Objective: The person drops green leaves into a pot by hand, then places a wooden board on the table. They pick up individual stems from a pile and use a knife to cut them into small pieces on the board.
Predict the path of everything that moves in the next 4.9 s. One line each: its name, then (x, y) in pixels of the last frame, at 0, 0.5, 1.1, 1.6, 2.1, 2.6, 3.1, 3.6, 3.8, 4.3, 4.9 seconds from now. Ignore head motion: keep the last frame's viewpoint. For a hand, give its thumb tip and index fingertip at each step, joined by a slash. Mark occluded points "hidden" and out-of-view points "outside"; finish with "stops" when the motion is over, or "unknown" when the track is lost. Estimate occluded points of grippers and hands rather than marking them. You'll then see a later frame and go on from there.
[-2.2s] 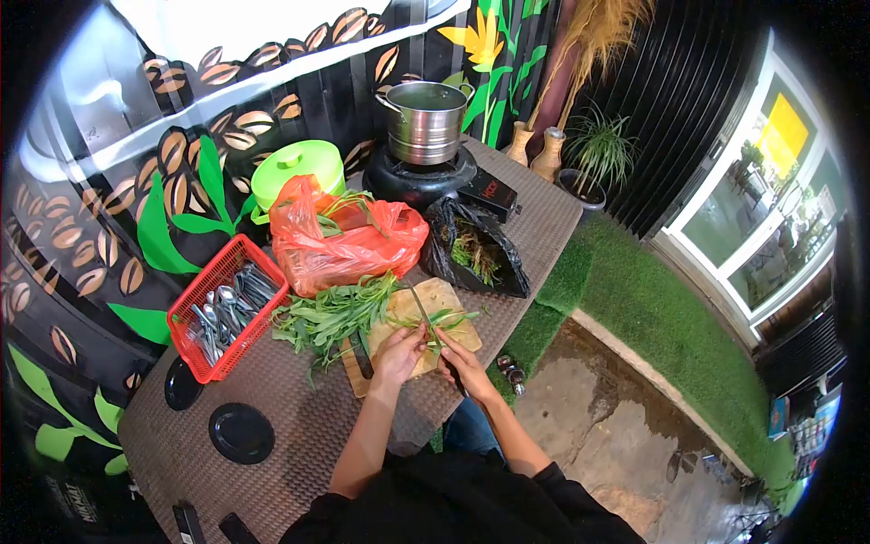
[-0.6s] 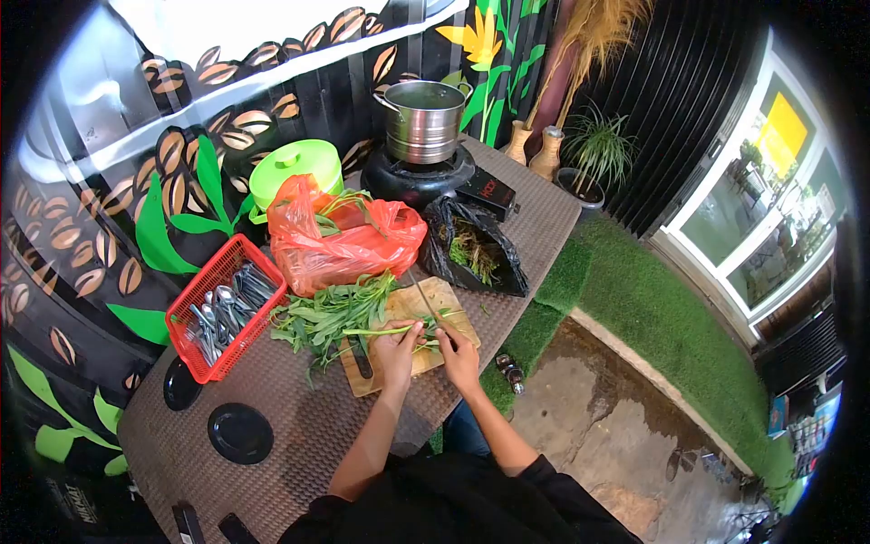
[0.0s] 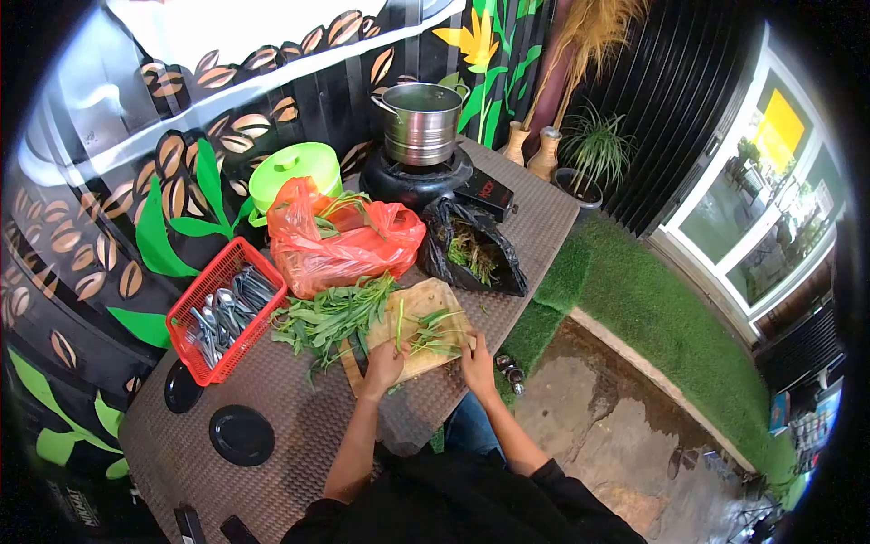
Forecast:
kitchen knife with black handle: (470, 341) (471, 350) (475, 357) (463, 346) (488, 326) (477, 329) (466, 334) (466, 337) (465, 343) (460, 346) (448, 339)
long green stem: (400, 326) hidden hidden (428, 317) (444, 339) stops
bunch of leafy green cuttings: (431, 330) (434, 328) (398, 319) (391, 321) (391, 321) (391, 321) (391, 321) hidden hidden hidden hidden
left hand: (403, 347)/(405, 342) (416, 332)/(414, 317) (395, 326)/(386, 313) (414, 322)/(412, 321) (437, 343)/(440, 336) (442, 337)/(445, 325) (443, 338)/(449, 328) (442, 335)/(447, 328) (442, 337)/(446, 332) (443, 339)/(442, 336) (447, 339)/(443, 322)
right hand: (464, 339)/(468, 331) (469, 365)/(475, 355) (471, 373)/(477, 365) (462, 365)/(466, 358) (466, 335)/(466, 339) (469, 335)/(464, 338) (482, 342)/(465, 350) (485, 344)/(465, 349) (482, 347)/(462, 348) (477, 352)/(458, 343) (469, 351)/(453, 341)

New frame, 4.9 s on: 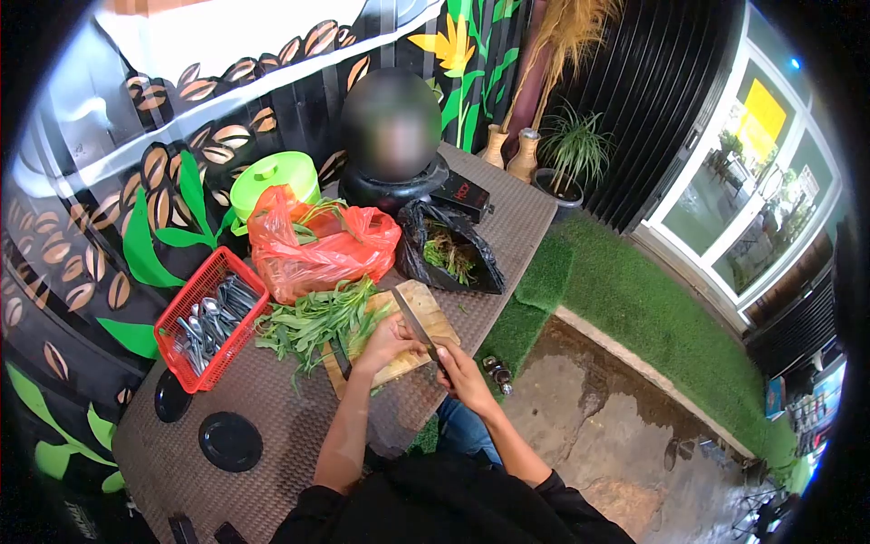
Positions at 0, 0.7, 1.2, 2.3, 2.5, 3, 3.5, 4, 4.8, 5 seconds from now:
kitchen knife with black handle: (423, 336) (456, 320) (452, 327) stops
long green stem: (419, 340) (427, 322) (430, 322) (437, 323) (439, 324) (445, 325) (450, 329) (457, 333) (460, 335) (466, 341)
left hand: (423, 337)/(419, 320) (431, 321)/(440, 316) (436, 324)/(443, 319) (434, 322)/(437, 318) (437, 321)/(438, 315) (432, 317)/(438, 311) (434, 318)/(434, 311) (440, 322)/(440, 316) stops
right hand: (444, 347)/(429, 338) (470, 333)/(456, 324) (466, 342)/(454, 325) stops

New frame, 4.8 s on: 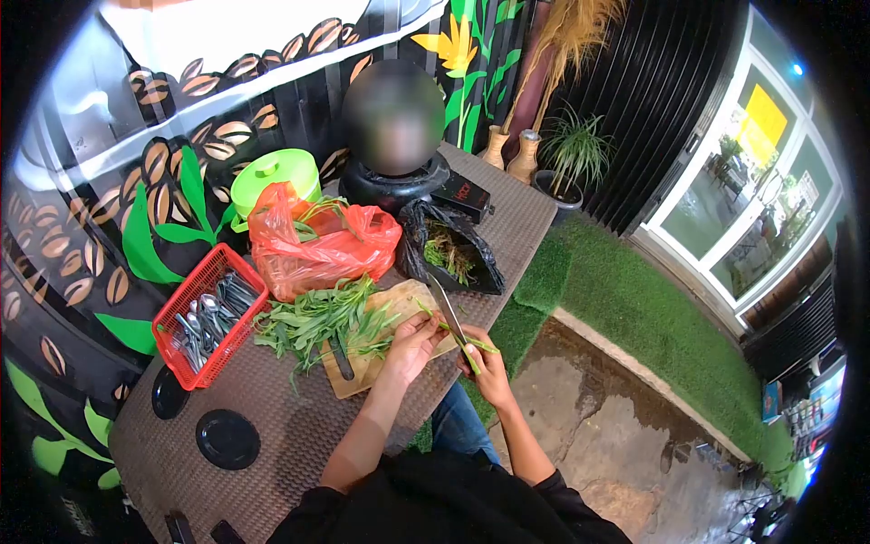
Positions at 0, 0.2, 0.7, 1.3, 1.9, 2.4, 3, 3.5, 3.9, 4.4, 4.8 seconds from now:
kitchen knife with black handle: (453, 326) (450, 326) (449, 325) (449, 322) (447, 320) (445, 322) (442, 321) (434, 320) (433, 320) (426, 320) (413, 317)
long green stem: (461, 335) (467, 340) (470, 343) (475, 343) (476, 345) (477, 346) (480, 350) (474, 352) (473, 351) (471, 346) (459, 329)
left hand: (432, 316)/(437, 313) (436, 320)/(440, 316) (439, 327)/(439, 324) (434, 319)/(437, 315) (428, 314)/(431, 308) (427, 317)/(429, 312) (429, 321)/(430, 317) (421, 319)/(429, 314) (419, 318)/(429, 314) (417, 319)/(425, 319) (414, 324)/(416, 322)
right hand: (466, 341)/(457, 325) (463, 342)/(458, 327) (461, 342)/(458, 329) (460, 338)/(455, 326) (459, 339)/(454, 330) (456, 337)/(448, 323) (453, 337)/(449, 325) (446, 336)/(442, 322) (444, 335)/(440, 322) (434, 329)/(429, 319) (424, 322)/(423, 321)

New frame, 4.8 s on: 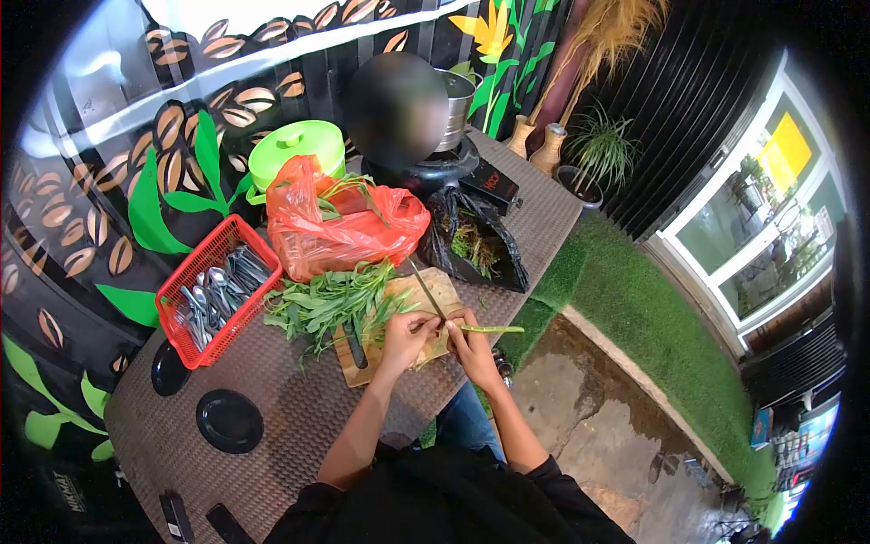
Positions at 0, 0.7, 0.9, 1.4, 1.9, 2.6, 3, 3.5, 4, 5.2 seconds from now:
kitchen knife with black handle: (440, 313) (410, 332) (433, 343) (467, 345) (460, 338) (454, 337) (450, 331) (451, 336) (449, 323) (442, 326)
long green stem: (487, 329) (435, 334) (424, 344) (444, 333) (448, 337) (442, 334) (442, 333) (443, 333) (441, 331) (435, 334)
left hand: (439, 319)/(440, 317) (374, 307)/(367, 295) (381, 309)/(377, 292) (441, 332)/(442, 325) (445, 335)/(443, 330) (441, 332)/(441, 328) (442, 334)/(443, 329) (441, 333)/(441, 328) (441, 336)/(441, 332) (433, 337)/(435, 332)
right hand: (452, 319)/(450, 318) (425, 318)/(425, 348) (446, 335)/(446, 365) (472, 366)/(476, 358) (463, 352)/(473, 350) (457, 353)/(466, 346) (453, 347)/(462, 345) (451, 348)/(460, 346) (452, 338)/(460, 336) (445, 344)/(452, 336)

